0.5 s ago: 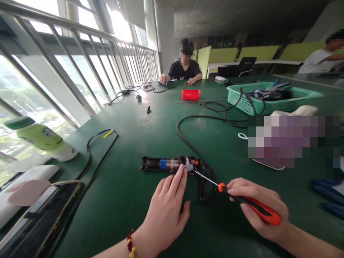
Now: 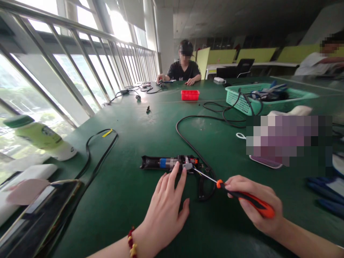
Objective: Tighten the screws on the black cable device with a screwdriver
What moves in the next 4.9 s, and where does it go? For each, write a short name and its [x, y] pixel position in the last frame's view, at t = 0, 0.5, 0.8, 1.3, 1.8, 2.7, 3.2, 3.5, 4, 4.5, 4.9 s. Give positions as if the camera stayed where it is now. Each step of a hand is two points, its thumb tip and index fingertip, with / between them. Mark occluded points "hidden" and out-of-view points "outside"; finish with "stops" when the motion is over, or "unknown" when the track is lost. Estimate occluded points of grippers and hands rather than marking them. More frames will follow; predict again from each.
orange and black screwdriver: [232, 191] [232, 183] [232, 176] [230, 176] [226, 169] [225, 178] [226, 174] [226, 176] [226, 168] [216, 144] [204, 130]
black corded device with open casing: [171, 163] [171, 161] [171, 161] [171, 160] [170, 158] [171, 158] [171, 158] [170, 158] [170, 159] [169, 150] [171, 139]
right hand: [240, 196]/[228, 191] [244, 189]/[243, 173] [244, 184]/[249, 170] [241, 185]/[249, 169] [238, 180]/[247, 164] [233, 185]/[235, 172] [234, 181]/[238, 166] [234, 182]/[234, 171] [236, 174]/[235, 163] [226, 137]/[222, 140] [211, 127]/[207, 122]

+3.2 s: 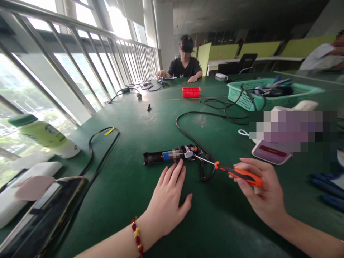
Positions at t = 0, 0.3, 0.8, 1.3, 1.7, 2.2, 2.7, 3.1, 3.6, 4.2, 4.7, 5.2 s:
orange and black screwdriver: [227, 171] [228, 173] [227, 164] [218, 141] [206, 127] [204, 121] [200, 116] [201, 126] [203, 123] [203, 124] [206, 126] [206, 129]
black corded device with open casing: [172, 155] [172, 155] [172, 155] [171, 147] [173, 137] [171, 135] [170, 133] [171, 134] [173, 135] stops
right hand: [236, 178]/[240, 162] [236, 178]/[236, 167] [238, 171]/[237, 160] [228, 133]/[223, 136] [212, 124]/[209, 119] [207, 116]/[205, 110] [201, 112]/[200, 112] [203, 118]/[205, 126] [200, 112]/[202, 118] [204, 115]/[202, 118] [207, 120]/[205, 126] [206, 119]/[205, 129]

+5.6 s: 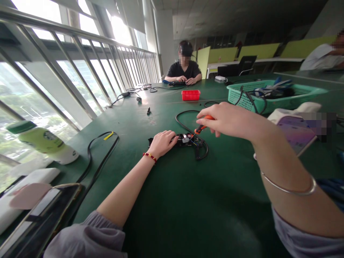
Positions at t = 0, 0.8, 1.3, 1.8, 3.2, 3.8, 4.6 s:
orange and black screwdriver: [199, 129] [198, 130] [202, 138] [197, 130] [190, 126] [192, 126] [190, 128]
left hand: [178, 138]/[174, 141] [172, 135]/[170, 142] stops
right hand: [198, 122]/[199, 126] [200, 131]/[193, 126] [200, 137]/[204, 142] [195, 129]/[198, 133] [188, 119]/[187, 115] [189, 115]/[191, 118] [191, 121]/[191, 118]

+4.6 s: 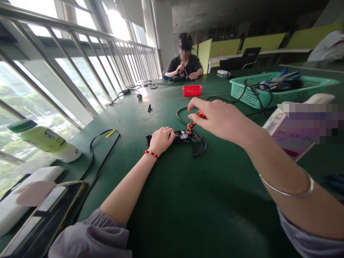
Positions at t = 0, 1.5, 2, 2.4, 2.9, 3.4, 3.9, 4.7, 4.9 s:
orange and black screwdriver: [192, 124] [188, 124] [195, 136] [199, 141] [199, 142] [199, 144] [199, 144] [197, 147] [196, 148]
left hand: [173, 132]/[172, 138] [172, 133]/[173, 130] [177, 136]/[177, 135] [178, 133]/[176, 136] [175, 141]/[176, 140] [176, 142]/[176, 141] [173, 142]/[171, 144] [163, 147]/[166, 149] [163, 146]/[165, 148]
right hand: [193, 116]/[193, 114] [185, 124]/[184, 116] [200, 132]/[200, 123] [207, 142]/[206, 138] [207, 148]/[211, 134] [204, 151]/[205, 139] [203, 152]/[208, 136] [202, 155]/[203, 139] [202, 157]/[203, 138]

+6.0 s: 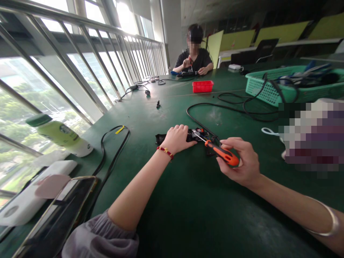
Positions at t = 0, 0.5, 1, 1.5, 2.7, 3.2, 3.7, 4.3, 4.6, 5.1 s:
orange and black screwdriver: [214, 148] [217, 152] [213, 155] [217, 154] [218, 153] [221, 157] [220, 153] [218, 146] [221, 143] [223, 138]
left hand: [196, 142]/[187, 133] [197, 143]/[188, 131] [196, 142]/[189, 131] [195, 141]/[189, 131] [195, 142]/[189, 131] [194, 141]/[189, 131] [195, 141]/[189, 131] [193, 139]/[188, 130] stops
right hand: [217, 157]/[221, 142] [218, 161]/[221, 147] [215, 168]/[219, 154] [218, 165]/[224, 149] [220, 164]/[222, 151] [215, 164]/[219, 152] [216, 163]/[222, 147] [218, 155]/[221, 139] [226, 147]/[227, 133] [228, 140]/[229, 137]

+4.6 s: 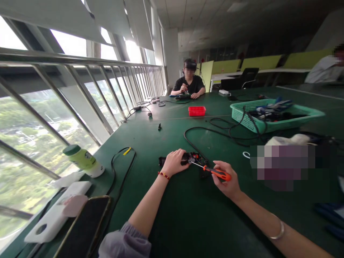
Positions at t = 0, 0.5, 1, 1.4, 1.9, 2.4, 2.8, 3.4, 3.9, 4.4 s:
orange and black screwdriver: [210, 171] [211, 165] [212, 165] [212, 166] [213, 165] [213, 168] [212, 162] [217, 173] [219, 179] [216, 184]
black corded device with open casing: [180, 160] [179, 159] [179, 159] [180, 159] [180, 159] [180, 160] [180, 160] [183, 163] stops
left hand: [189, 163]/[186, 156] [189, 162]/[186, 155] [188, 162]/[186, 154] [189, 163]/[186, 154] [189, 162]/[187, 153] [189, 162]/[187, 154] [190, 165]/[188, 155] [193, 166]/[191, 155] [192, 173]/[193, 157] [189, 171]/[191, 159]
right hand: [213, 173]/[213, 163] [215, 167]/[216, 165] [215, 167]/[216, 165] [216, 167]/[216, 167] [216, 170]/[216, 166] [221, 170]/[215, 165] [219, 163]/[218, 156] [220, 171]/[222, 168] [222, 177]/[222, 173] [220, 183]/[219, 181]

